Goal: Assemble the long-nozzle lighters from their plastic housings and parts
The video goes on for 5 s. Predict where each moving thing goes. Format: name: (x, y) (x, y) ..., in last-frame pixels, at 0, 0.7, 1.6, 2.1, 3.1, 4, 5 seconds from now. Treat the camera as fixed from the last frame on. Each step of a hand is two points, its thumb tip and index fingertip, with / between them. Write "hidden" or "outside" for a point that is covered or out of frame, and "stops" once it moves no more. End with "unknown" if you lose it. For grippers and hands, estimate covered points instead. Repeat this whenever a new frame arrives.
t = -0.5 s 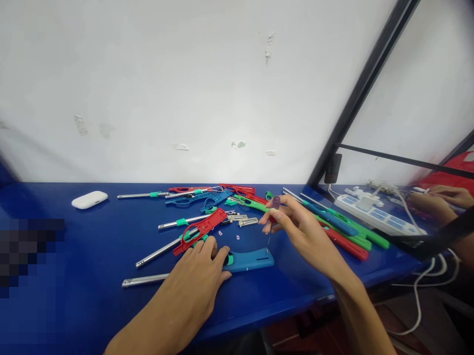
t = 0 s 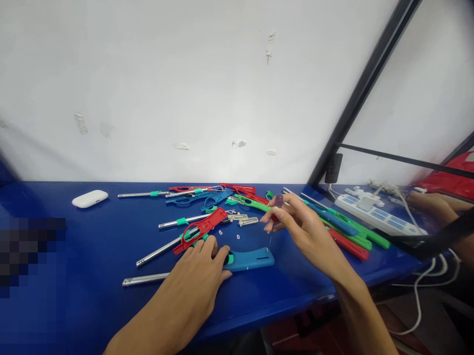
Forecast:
small purple and red screwdriver: (275, 219) (272, 220) (273, 221) (274, 222) (272, 225) (280, 225) (281, 227)
right hand: (273, 207)/(270, 212) (272, 208)/(267, 211) (272, 210)/(267, 213) (272, 210)/(269, 213) (267, 220)/(263, 202) (285, 212)/(270, 197) (286, 216)/(266, 202)

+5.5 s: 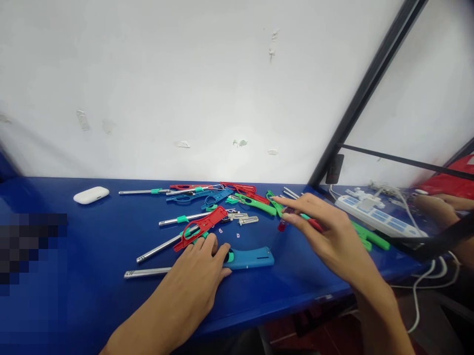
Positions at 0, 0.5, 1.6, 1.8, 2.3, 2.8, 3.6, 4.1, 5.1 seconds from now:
blue long-nozzle lighter: (231, 260) (232, 261) (231, 260) (231, 260) (231, 260) (231, 260) (231, 259) (234, 261) (308, 226)
small purple and red screwdriver: (282, 225) (281, 227) (283, 226) (283, 226) (283, 231) (286, 229) (297, 213) (276, 231) (279, 229)
left hand: (225, 265)/(231, 251) (225, 266)/(231, 251) (226, 265)/(231, 251) (226, 266)/(231, 251) (226, 266)/(231, 250) (225, 266)/(231, 251) (224, 266)/(229, 253) (224, 268)/(238, 250) (227, 254)/(235, 257)
right hand: (284, 213)/(270, 202) (279, 215)/(270, 211) (282, 212)/(273, 209) (286, 212)/(272, 205) (276, 222)/(282, 222) (276, 214)/(278, 218) (292, 201)/(310, 217) (278, 228)/(287, 237) (312, 228)/(326, 245)

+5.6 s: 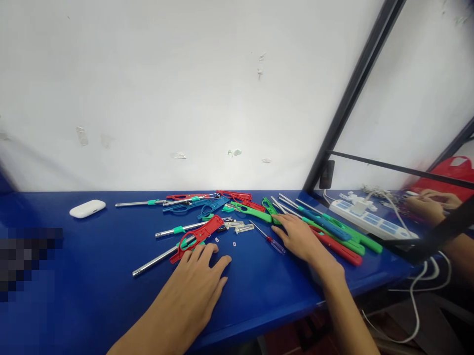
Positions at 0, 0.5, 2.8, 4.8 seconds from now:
green housing half: (270, 209) (276, 213) (224, 272) (221, 287)
metal nozzle tube with teal collar: (173, 250) (173, 250) (170, 243) (156, 300)
left hand: (220, 273)/(232, 261) (221, 275)/(232, 260) (150, 249)/(161, 253) (164, 297)/(170, 289)
right hand: (274, 225)/(273, 218) (280, 223)/(283, 224) (254, 277)/(249, 269) (245, 293)/(253, 279)

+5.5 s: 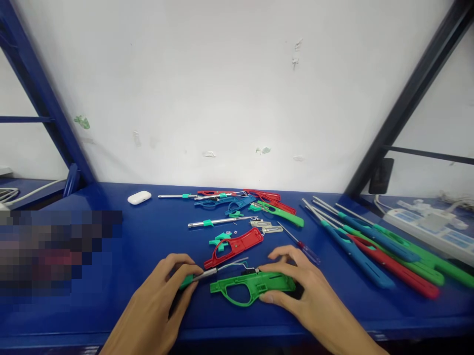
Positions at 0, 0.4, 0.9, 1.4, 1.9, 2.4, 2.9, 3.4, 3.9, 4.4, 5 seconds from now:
left hand: (197, 278)/(202, 273) (191, 288)/(217, 262) (206, 280)/(228, 262) (209, 276)/(226, 266) (209, 280)/(224, 271) (206, 285)/(221, 279) (207, 284)/(224, 282) (206, 287)/(227, 279) (205, 286)/(225, 279) (207, 286)/(223, 279) (224, 281)/(229, 272)
right hand: (261, 291)/(256, 276) (260, 292)/(256, 278) (259, 293)/(255, 279) (260, 292)/(256, 281) (260, 292)/(255, 281) (262, 291)/(257, 271) (263, 289)/(258, 271) (266, 270)/(254, 261) (251, 261)/(249, 263) (257, 269)/(256, 280) (261, 275)/(256, 282)

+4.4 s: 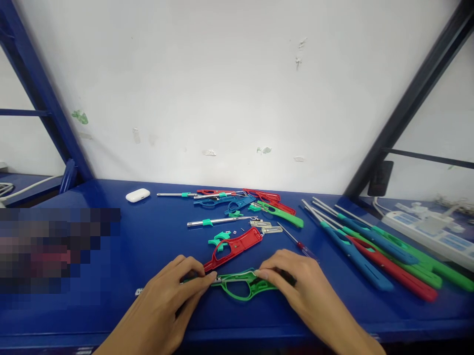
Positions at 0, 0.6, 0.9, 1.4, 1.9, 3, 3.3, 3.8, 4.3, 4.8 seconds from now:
small teal trigger piece: hidden hidden hidden hidden hidden hidden hidden (240, 214) (240, 208) (232, 251)
left hand: (205, 287)/(222, 280) (223, 282)/(228, 273) (233, 275)/(238, 279) (225, 269)/(234, 283) (225, 269)/(235, 280) (238, 215)/(236, 206) unknown
right hand: (257, 270)/(256, 281) (261, 276)/(256, 283) (261, 277)/(257, 284) (262, 277)/(257, 285) (261, 280)/(257, 285) (260, 284)/(257, 287) stops

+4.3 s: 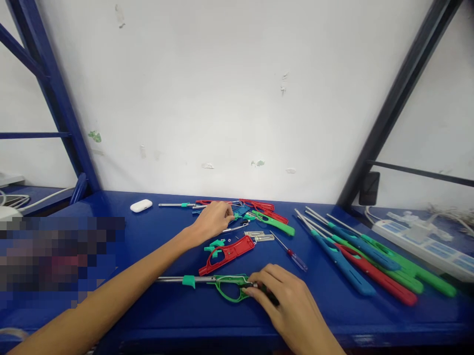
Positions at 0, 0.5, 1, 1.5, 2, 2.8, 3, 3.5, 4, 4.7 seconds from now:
metal nozzle tube with teal collar: (184, 280) (184, 280) (184, 280) (191, 275) (192, 273) stops
small teal trigger piece: (235, 217) (224, 255) (227, 290) (227, 285) (237, 282) (241, 288) stops
left hand: (238, 218)/(236, 210) (220, 243)/(226, 252) (218, 281)/(233, 284) (200, 282)/(213, 292) (206, 280)/(225, 282) (214, 277)/(232, 286) (216, 275)/(232, 288) (218, 274)/(233, 282) (219, 268)/(234, 281) (221, 271)/(235, 284)
right hand: (249, 285)/(247, 290) (248, 285)/(246, 288) (251, 284)/(247, 287) (250, 286)/(246, 288) (250, 285)/(246, 288) (252, 288)/(248, 292) (253, 290)/(250, 298) (250, 296)/(247, 299) (248, 295)/(245, 296) (253, 298)/(248, 299)

